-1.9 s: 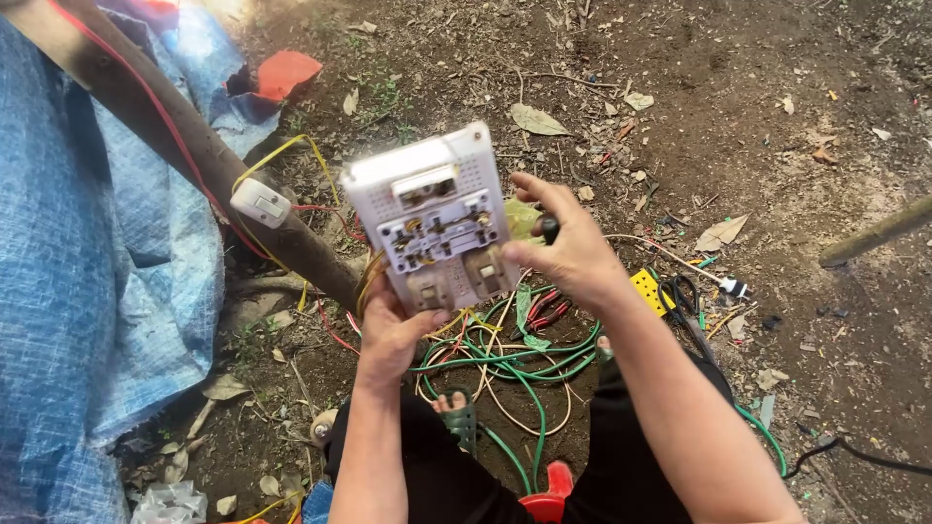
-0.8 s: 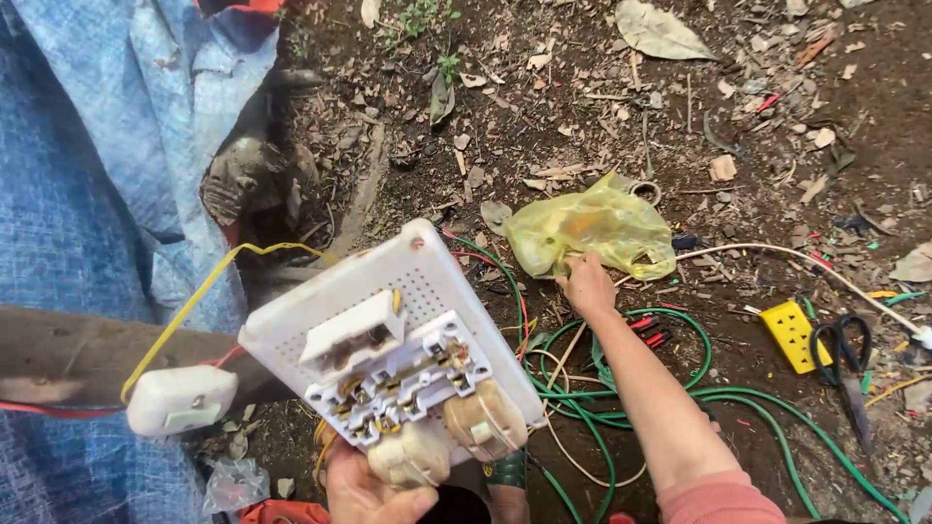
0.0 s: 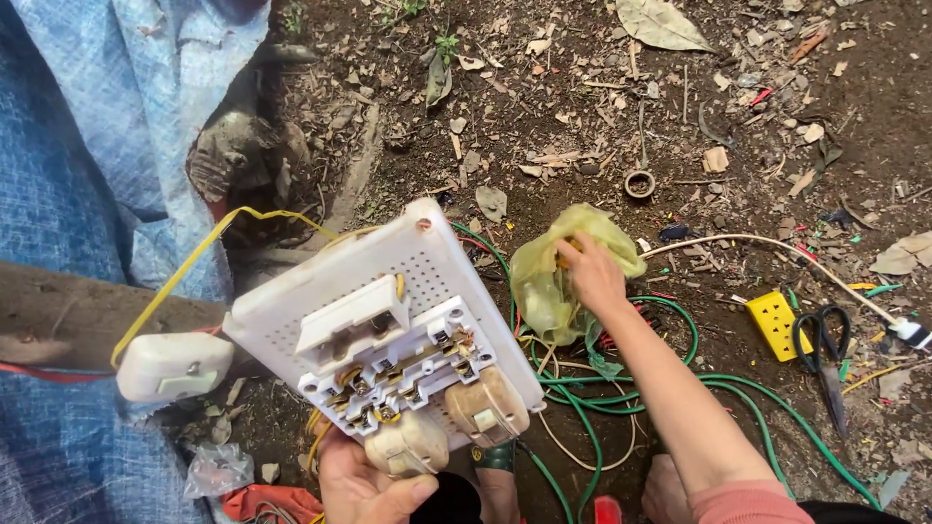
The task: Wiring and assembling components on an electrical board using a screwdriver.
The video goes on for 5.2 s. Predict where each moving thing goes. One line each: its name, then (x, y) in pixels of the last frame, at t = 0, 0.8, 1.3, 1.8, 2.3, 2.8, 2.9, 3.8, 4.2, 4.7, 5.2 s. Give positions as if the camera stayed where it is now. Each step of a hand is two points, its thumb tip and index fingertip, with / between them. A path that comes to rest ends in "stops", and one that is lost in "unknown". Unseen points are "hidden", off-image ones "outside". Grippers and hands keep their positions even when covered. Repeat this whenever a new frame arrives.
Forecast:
white electrical switch board: (387, 346) (410, 342) (404, 391) (425, 419) (443, 404) (451, 390) (449, 395) (473, 387) (450, 385) (443, 386) (431, 453)
black-handled screwdriver: hidden hidden (651, 268) outside outside outside outside outside outside outside outside
yellow plastic bag: (571, 268) (586, 278) outside stops
left hand: (424, 484)/(372, 399) (443, 483)/(417, 404) (449, 523)/(412, 427) outside/(406, 440) outside/(431, 440) outside/(447, 429) outside/(442, 430) (506, 519)/(461, 425) (500, 515)/(440, 419) (502, 523)/(442, 433) outside/(434, 485)
right hand: (573, 255)/(552, 243) (578, 302)/(576, 301) (603, 264)/(597, 249) outside outside outside outside outside outside outside outside

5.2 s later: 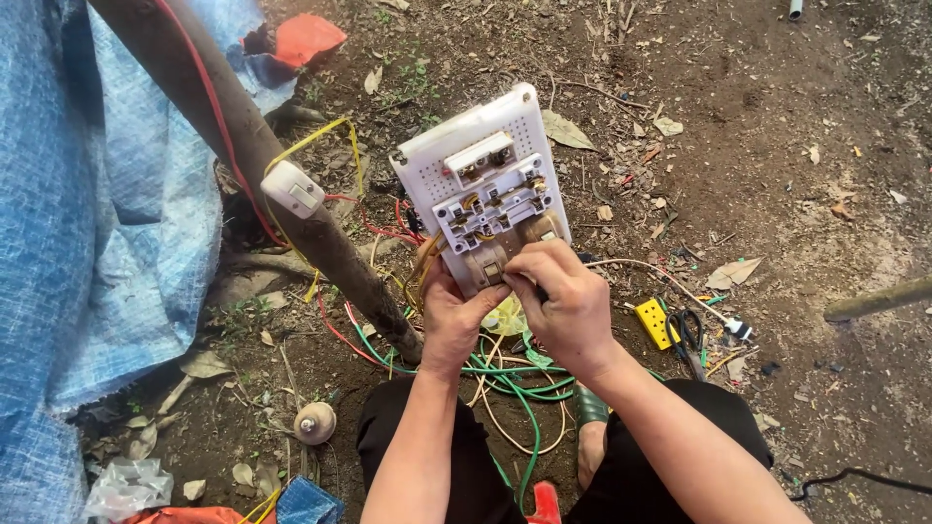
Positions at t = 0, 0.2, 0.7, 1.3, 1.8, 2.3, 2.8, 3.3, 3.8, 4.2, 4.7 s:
white electrical switch board: (485, 194) (490, 197) (490, 197) (488, 208) (489, 220) (490, 219) (495, 220) (497, 225) (498, 227) stops
black-handled screwdriver: (539, 291) (545, 283) (570, 268) (603, 247) (560, 259) (557, 257) (561, 252) (546, 254) (551, 242) stops
left hand: (512, 288)/(478, 236) (517, 292)/(486, 244) (515, 294)/(482, 244) (504, 277)/(474, 240) (509, 274)/(481, 248) (509, 274)/(479, 249) (513, 280)/(485, 251) (514, 278)/(486, 253) (514, 281)/(487, 260) stops
right hand: (505, 271)/(509, 273) (511, 273)/(511, 272) (517, 274)/(515, 270) (577, 237)/(587, 216) (537, 257)/(544, 247) (538, 254)/(544, 247) (548, 231)/(566, 230) (526, 266)/(541, 245) (532, 257)/(542, 214) (533, 244)/(538, 208) (539, 244)/(540, 224)

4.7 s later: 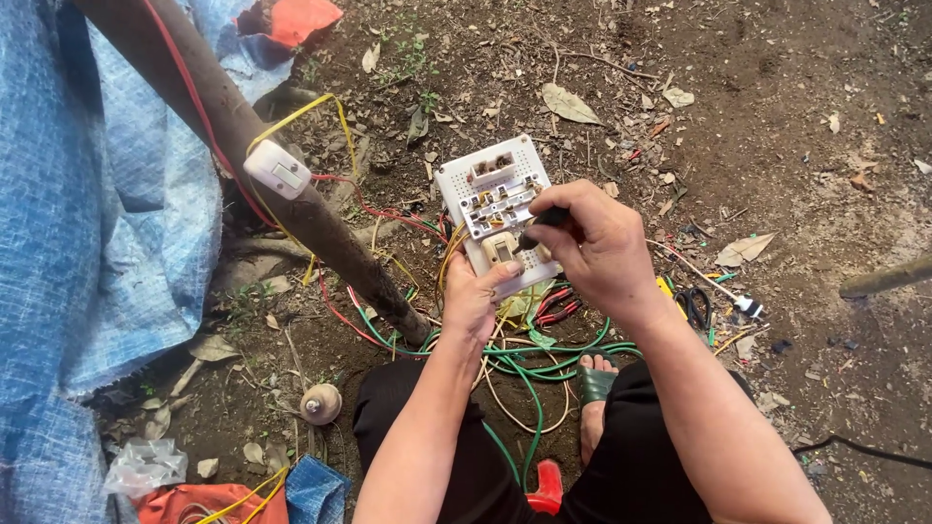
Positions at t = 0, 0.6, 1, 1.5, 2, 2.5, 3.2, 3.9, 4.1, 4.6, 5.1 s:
white electrical switch board: (504, 215) (506, 218) (506, 216) (500, 215) (495, 209) (474, 194) (455, 201) stops
black-handled screwdriver: (542, 226) (532, 227) (535, 221) (529, 221) (541, 226) (529, 254) (509, 266) stops
left hand: (517, 265)/(488, 246) (519, 264)/(489, 248) (519, 262)/(490, 243) (514, 264)/(487, 245) (511, 265)/(483, 241) (497, 262)/(464, 237) (478, 276)/(432, 238) (473, 279)/(426, 240) (474, 264)/(419, 218) stops
right hand: (535, 227)/(535, 207) (534, 230)/(518, 206) (531, 228)/(525, 205) (532, 228)/(524, 197) (532, 238)/(542, 210) (547, 268)/(543, 247) (522, 278)/(518, 268) (519, 274)/(514, 251) (507, 282)/(509, 265) (509, 277)/(507, 262) (517, 280)/(510, 257)

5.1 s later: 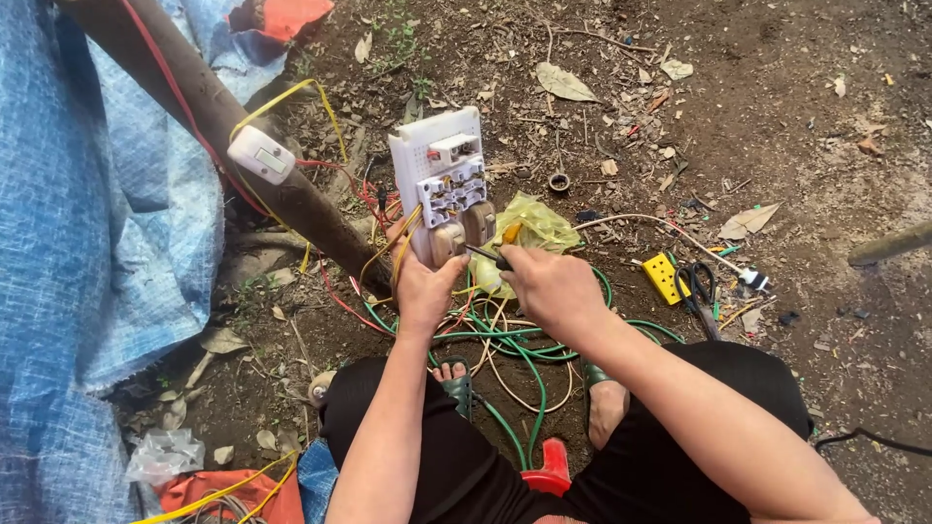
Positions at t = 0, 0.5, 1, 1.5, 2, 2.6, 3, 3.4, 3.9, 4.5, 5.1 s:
white electrical switch board: (444, 191) (451, 196) (450, 194) (450, 199) (442, 191) (447, 192) (442, 196) (435, 193) (448, 189) (452, 192) (468, 203)
black-handled screwdriver: (499, 261) (499, 265) (502, 267) (495, 263) (497, 259) (497, 259) (497, 261) (498, 266) (504, 266) (512, 250) (508, 242)
left hand: (472, 259)/(416, 215) (471, 261)/(414, 214) (471, 265)/(414, 220) (477, 261)/(416, 217) (470, 266)/(415, 224) (474, 274)/(427, 231) (474, 270)/(411, 220) (468, 268)/(425, 229) (478, 267)/(433, 221) (477, 261)/(439, 232) (484, 269)/(452, 239)
right hand: (511, 273)/(503, 251) (508, 273)/(510, 268) (507, 283)/(514, 270) (514, 272)/(504, 251) (513, 271)/(504, 244) (518, 264)/(514, 256) (510, 270)/(510, 251) (513, 288)/(507, 248) (521, 290)/(506, 246) (505, 261)/(517, 242) (500, 261)/(500, 213)

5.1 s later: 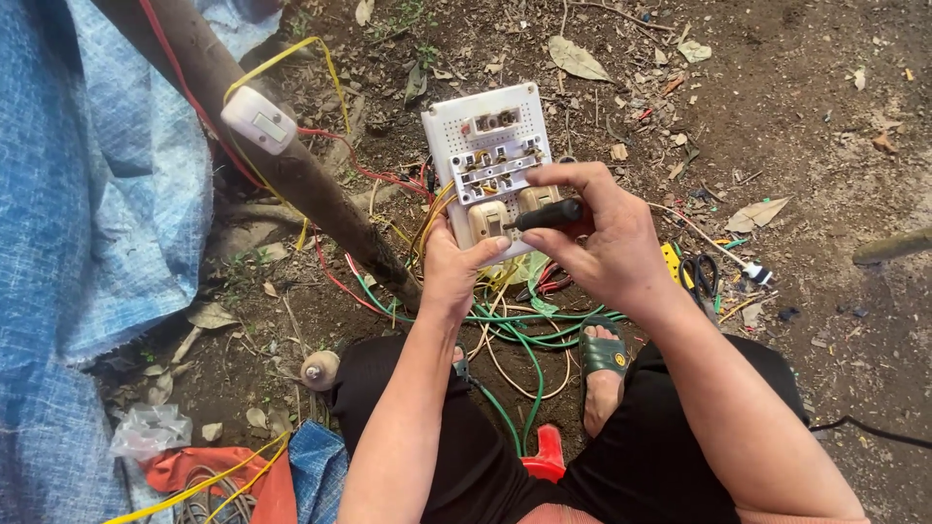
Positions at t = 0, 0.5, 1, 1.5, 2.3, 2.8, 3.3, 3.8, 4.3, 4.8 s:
white electrical switch board: (494, 172) (495, 172) (500, 175) (504, 176) (503, 181) (506, 181) (505, 172) (477, 155) (476, 156) (433, 157)
black-handled screwdriver: (546, 215) (546, 217) (547, 214) (547, 220) (542, 222) (544, 220) (563, 238) (552, 234) (537, 243) (697, 101)
left hand: (505, 244)/(471, 209) (512, 243)/(478, 210) (512, 244)/(480, 211) (517, 244)/(484, 211) (515, 250)/(481, 214) (514, 252)/(482, 216) (518, 258)/(480, 218) (496, 245)/(456, 202) (497, 243)/(452, 199) (463, 242)/(425, 193)
right hand: (534, 235)/(542, 183) (538, 227)/(547, 201) (533, 230)/(545, 178) (538, 230)/(548, 199) (532, 238)/(539, 200) (522, 240)/(532, 194) (550, 250)/(579, 227) (570, 248)/(569, 228) (551, 259)/(559, 241) (634, 154)/(637, 97)

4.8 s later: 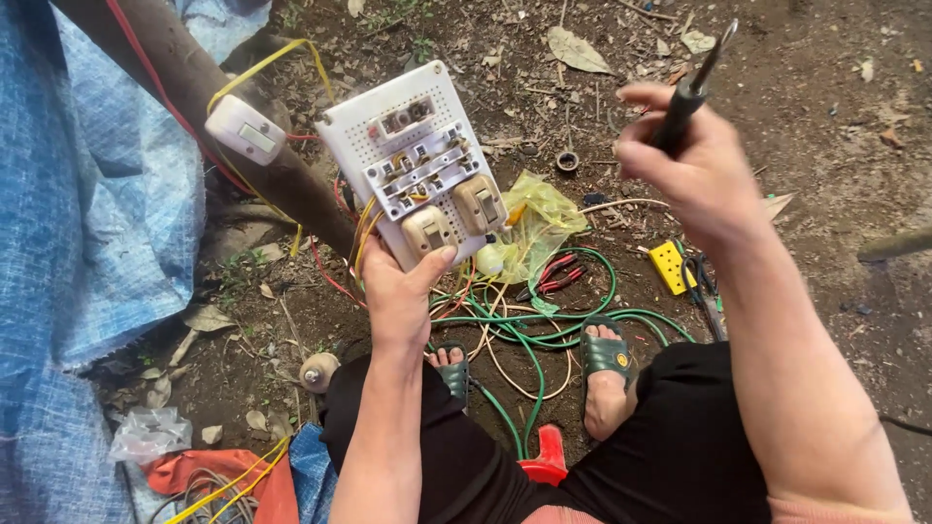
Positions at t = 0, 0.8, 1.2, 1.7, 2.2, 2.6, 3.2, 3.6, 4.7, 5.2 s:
white electrical switch board: (414, 169) (396, 163) (395, 157) (389, 163) (390, 171) (390, 171) (389, 173) (386, 178) (408, 181) (463, 201)
black-handled screwdriver: (687, 99) (517, 237) (488, 260) (484, 212) (491, 214) (484, 223) (480, 223) (481, 242) (542, 198) (558, 162)
yellow plastic bag: (530, 227) (516, 228) (517, 229) (512, 222) (513, 224) (506, 229) (510, 220) (513, 228) (529, 243) (529, 243)
left hand: (448, 255)/(408, 206) (434, 244)/(390, 203) (433, 237)/(392, 200) (428, 235)/(384, 199) (430, 245)/(386, 208) (429, 242)/(385, 208) (427, 245)/(385, 212) (426, 254)/(383, 220) (446, 266)/(402, 221) (485, 284)/(451, 241)
right hand: (622, 158)/(623, 96) (464, 285)/(468, 258) (496, 270)/(489, 272) (498, 220)/(498, 223) (506, 213)/(508, 223) (491, 226)/(495, 233) (489, 221)/(493, 232) (489, 249)/(487, 248) (536, 217)/(535, 209) (517, 193)/(516, 174)

